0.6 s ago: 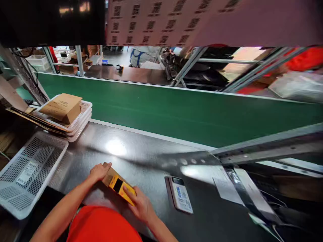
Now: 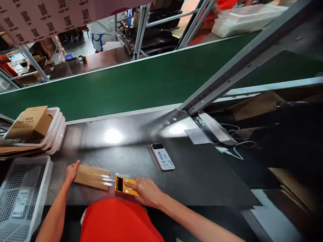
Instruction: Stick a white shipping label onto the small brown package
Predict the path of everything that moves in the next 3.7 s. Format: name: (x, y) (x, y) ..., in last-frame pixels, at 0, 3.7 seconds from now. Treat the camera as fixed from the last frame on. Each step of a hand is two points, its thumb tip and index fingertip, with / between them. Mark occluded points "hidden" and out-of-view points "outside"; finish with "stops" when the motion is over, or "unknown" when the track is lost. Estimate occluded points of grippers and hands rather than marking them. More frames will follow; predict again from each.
small brown cardboard package: (93, 177) (95, 163)
yellow tape dispenser: (127, 186) (146, 162)
left hand: (81, 160)/(80, 170) (54, 186)/(55, 178)
right hand: (130, 193)/(122, 182) (60, 179)/(65, 177)

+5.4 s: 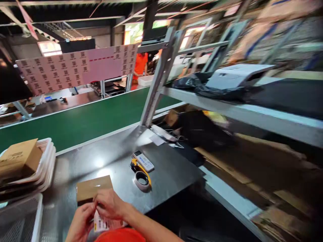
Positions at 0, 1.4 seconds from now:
white shipping label: (107, 221) (96, 192)
left hand: (94, 205)/(97, 209) (84, 216)/(90, 209)
right hand: (97, 208)/(96, 207) (99, 184)/(96, 175)

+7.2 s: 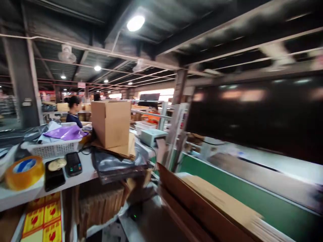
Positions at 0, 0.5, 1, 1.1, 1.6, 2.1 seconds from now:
black phone with gold disc: (55, 173) (54, 175) (57, 168) (59, 166) (55, 172) (57, 168)

